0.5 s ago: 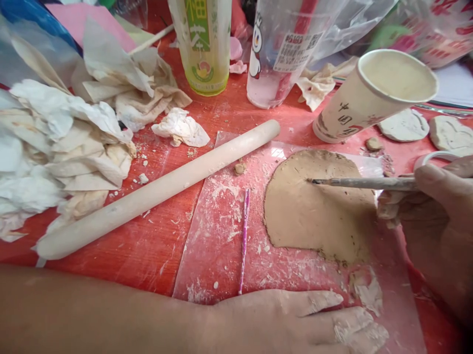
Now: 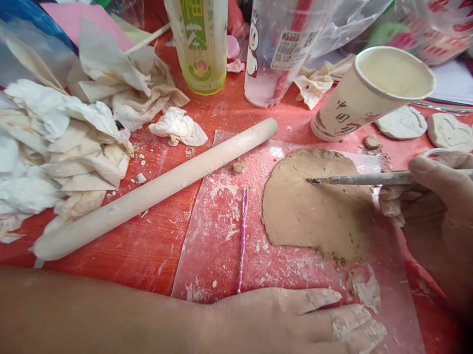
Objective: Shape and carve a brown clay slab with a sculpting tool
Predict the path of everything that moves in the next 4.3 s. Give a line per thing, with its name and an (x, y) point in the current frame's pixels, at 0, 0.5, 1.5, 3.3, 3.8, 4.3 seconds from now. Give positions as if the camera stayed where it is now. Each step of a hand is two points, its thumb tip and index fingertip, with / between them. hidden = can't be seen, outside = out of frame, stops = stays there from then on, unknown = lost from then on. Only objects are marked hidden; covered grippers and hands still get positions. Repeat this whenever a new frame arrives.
clay-smeared gray sculpting tool: (392, 179) (364, 209) (348, 217) hidden (376, 202) (381, 202)
right hand: (399, 164)/(426, 177) (367, 221)/(380, 204) (359, 237)/(328, 216) unknown

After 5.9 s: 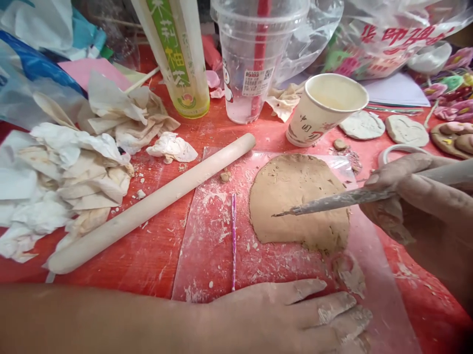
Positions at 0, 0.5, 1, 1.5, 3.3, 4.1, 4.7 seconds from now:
clay-smeared gray sculpting tool: (366, 195) (367, 199) (367, 203) (358, 199) (348, 203) (341, 206) (345, 204)

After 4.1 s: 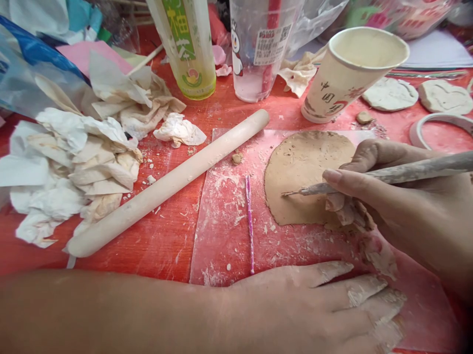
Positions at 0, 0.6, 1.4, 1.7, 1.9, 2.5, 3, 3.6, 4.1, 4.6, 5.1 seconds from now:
clay-smeared gray sculpting tool: (381, 176) (385, 173) (385, 171) (385, 170) (390, 195) (371, 221) (362, 219) (363, 210) (358, 207) (373, 208) (372, 208)
left hand: outside/(393, 332) outside/(398, 336) outside/(395, 334) outside/(399, 332) outside/(397, 332) (364, 344)/(400, 326) (359, 338)/(396, 325) (362, 341)/(399, 328) (362, 345)/(400, 330) (367, 353)/(397, 328) (366, 353)/(397, 329)
right hand: (327, 173)/(354, 189) (343, 170)/(376, 180) unknown

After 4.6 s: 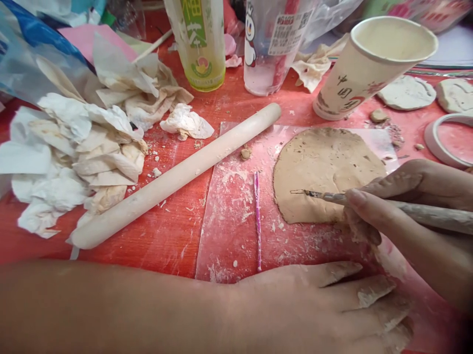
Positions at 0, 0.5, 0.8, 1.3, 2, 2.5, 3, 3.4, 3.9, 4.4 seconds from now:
clay-smeared gray sculpting tool: (392, 208) (390, 209) (392, 207) (398, 203) (407, 197) (407, 199) (399, 200) (409, 193) (401, 196) (441, 170)
left hand: outside/(406, 330) (376, 353)/(405, 331) (373, 351)/(406, 330) outside/(405, 331) outside/(409, 336) outside/(408, 331) (374, 345)/(408, 330) (376, 349)/(408, 333) (377, 348)/(409, 332) outside/(408, 333)

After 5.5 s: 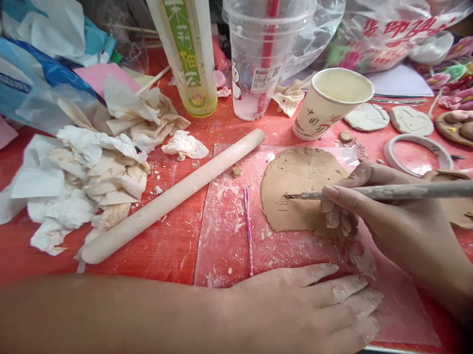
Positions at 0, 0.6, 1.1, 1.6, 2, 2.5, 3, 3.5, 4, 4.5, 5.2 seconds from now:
clay-smeared gray sculpting tool: (377, 193) (373, 207) (369, 222) (377, 198) (376, 195) (367, 220) (381, 204) (381, 217) (387, 210) (396, 189) (385, 201)
left hand: outside/(375, 326) (353, 345)/(378, 324) (353, 347)/(380, 325) (351, 345)/(376, 327) (353, 347)/(376, 327) (353, 344)/(376, 327) (348, 340)/(374, 326) (348, 337)/(376, 325) (351, 345)/(375, 323) (347, 342)/(373, 322) (345, 340)/(374, 323)
right hand: (328, 196)/(341, 202) (328, 204)/(344, 213) (319, 211)/(332, 214) (334, 198)/(350, 207) (335, 196)/(352, 203) (329, 211)/(344, 217) (331, 204)/(346, 209) (329, 213)/(337, 216) (323, 206)/(336, 216) (341, 191)/(358, 201) (330, 199)/(346, 211)

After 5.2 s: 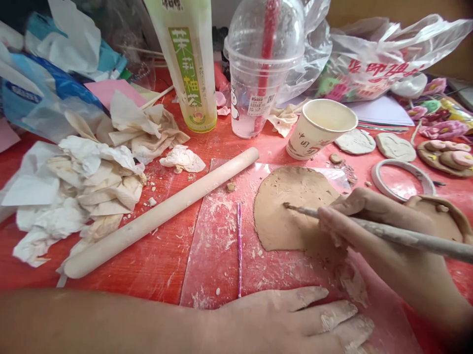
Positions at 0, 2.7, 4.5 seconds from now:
clay-smeared gray sculpting tool: (370, 227) (394, 192) (338, 275)
right hand: (319, 220)/(335, 234) (360, 186)/(366, 194) (343, 293)/(329, 289)

